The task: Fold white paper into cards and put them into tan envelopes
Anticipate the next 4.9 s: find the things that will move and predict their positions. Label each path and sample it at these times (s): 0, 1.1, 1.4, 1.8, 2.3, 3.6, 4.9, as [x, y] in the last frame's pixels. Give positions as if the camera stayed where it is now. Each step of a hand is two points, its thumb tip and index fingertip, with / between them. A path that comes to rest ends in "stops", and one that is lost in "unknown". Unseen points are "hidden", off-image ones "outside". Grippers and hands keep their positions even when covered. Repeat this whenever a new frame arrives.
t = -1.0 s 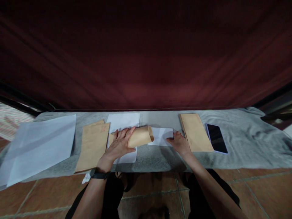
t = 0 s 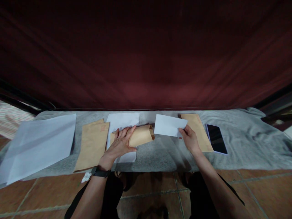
tan envelope: [133, 137] [139, 137] [141, 137] [144, 138] [145, 137] [148, 136] [156, 125]
folded white paper card: [170, 127] [165, 133] [164, 135] [166, 136] [167, 135] [167, 130] hidden
left hand: [135, 147]/[135, 126] [141, 147]/[141, 126] [144, 148]/[144, 127] [146, 149]/[148, 128] [148, 149]/[148, 127] [149, 146]/[151, 127] [156, 141]/[153, 137]
right hand: [178, 130]/[177, 128] [174, 131]/[174, 135] [171, 133]/[171, 137] [166, 135]/[166, 137] [167, 134]/[166, 136] [167, 135]/[168, 135] unknown

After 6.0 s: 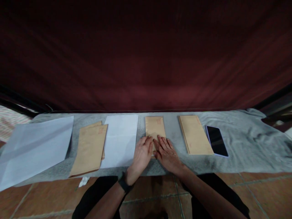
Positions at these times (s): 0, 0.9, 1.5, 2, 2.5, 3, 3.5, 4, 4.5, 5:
left hand: [152, 144]/[154, 138] [160, 132]/[162, 126] [159, 155]/[162, 145] [149, 156]/[154, 151] [145, 158]/[156, 152] [161, 139]/[162, 130] [160, 143]/[163, 134] [161, 167]/[161, 151] [161, 174]/[162, 154] [160, 180]/[162, 155]
right hand: [156, 153]/[154, 141] [155, 153]/[154, 143] [165, 153]/[158, 150] [164, 156]/[159, 148] [163, 155]/[159, 148] [159, 161]/[156, 148] [164, 157]/[158, 151] [161, 154]/[157, 145] [157, 147]/[153, 137] [151, 129]/[149, 122]

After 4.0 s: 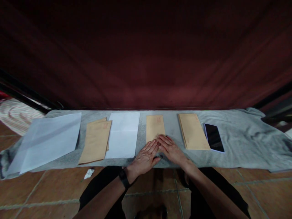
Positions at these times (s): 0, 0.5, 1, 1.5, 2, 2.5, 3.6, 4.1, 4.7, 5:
left hand: [160, 160]/[160, 145] [160, 165]/[161, 147] [158, 170]/[161, 149] [156, 171]/[160, 151] [157, 169]/[161, 150] [157, 159]/[161, 150] [162, 143]/[164, 135] [154, 153]/[156, 148] [152, 149]/[155, 147] [151, 151]/[156, 147]
right hand: [160, 148]/[157, 140] [156, 141]/[153, 133] [151, 126]/[150, 119] [154, 146]/[149, 139] [151, 127]/[149, 121] [162, 157]/[158, 144] [163, 160]/[160, 149] [165, 155]/[161, 149] [165, 147]/[163, 147] [165, 147]/[164, 147]

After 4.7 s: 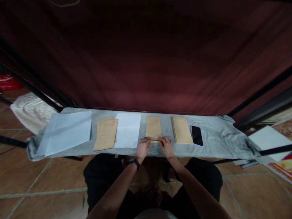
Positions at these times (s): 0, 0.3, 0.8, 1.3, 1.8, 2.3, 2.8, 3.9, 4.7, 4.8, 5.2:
tan envelope: [154, 129] [153, 129] [154, 129] [154, 129] [154, 129] [154, 128] [161, 124] [156, 130] stops
left hand: [150, 142]/[152, 141] [150, 144]/[153, 141] [150, 149]/[153, 141] [153, 149]/[153, 141] [152, 146]/[152, 139] [149, 139]/[147, 132] [159, 135]/[157, 130] [150, 140]/[149, 132] [160, 126]/[160, 121] [160, 126]/[161, 121] [162, 135]/[164, 130]
right hand: [160, 141]/[159, 142] [160, 141]/[159, 141] [153, 150]/[153, 142] [160, 149]/[159, 141] [160, 149]/[159, 141] [160, 149]/[159, 141] [164, 137]/[160, 136] [159, 146]/[157, 142] [156, 152]/[155, 143] [156, 152]/[156, 142] [159, 151]/[157, 142]

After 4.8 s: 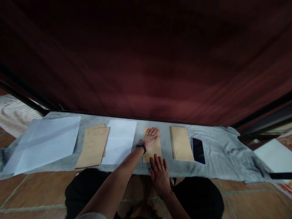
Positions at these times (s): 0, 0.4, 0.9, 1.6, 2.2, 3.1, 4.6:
left hand: [158, 137]/[159, 131] [159, 149]/[162, 142] [154, 174]/[156, 160] [146, 164]/[153, 159] [154, 169]/[157, 161] [158, 174]/[161, 161] [158, 158]/[159, 149]
right hand: [151, 170]/[151, 158] [155, 169]/[153, 158] [158, 167]/[155, 158] [161, 158]/[159, 149] [155, 153]/[150, 147] [147, 142]/[144, 137] [157, 172]/[154, 161]

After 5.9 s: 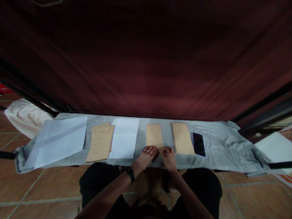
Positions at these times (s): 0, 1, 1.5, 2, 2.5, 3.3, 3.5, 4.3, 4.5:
left hand: [152, 156]/[158, 151] [159, 165]/[162, 155] [160, 166]/[162, 155] [160, 166]/[162, 155] [159, 167]/[160, 154] [163, 144]/[163, 136] [162, 141]/[163, 133] [152, 161]/[156, 154] [151, 159]/[157, 153]
right hand: [164, 151]/[162, 148] [158, 144]/[155, 138] [154, 137]/[153, 130] [153, 136]/[152, 130] [161, 162]/[158, 152] [163, 164]/[160, 155] [163, 164]/[160, 155] [160, 163]/[157, 154] [161, 160]/[158, 152]

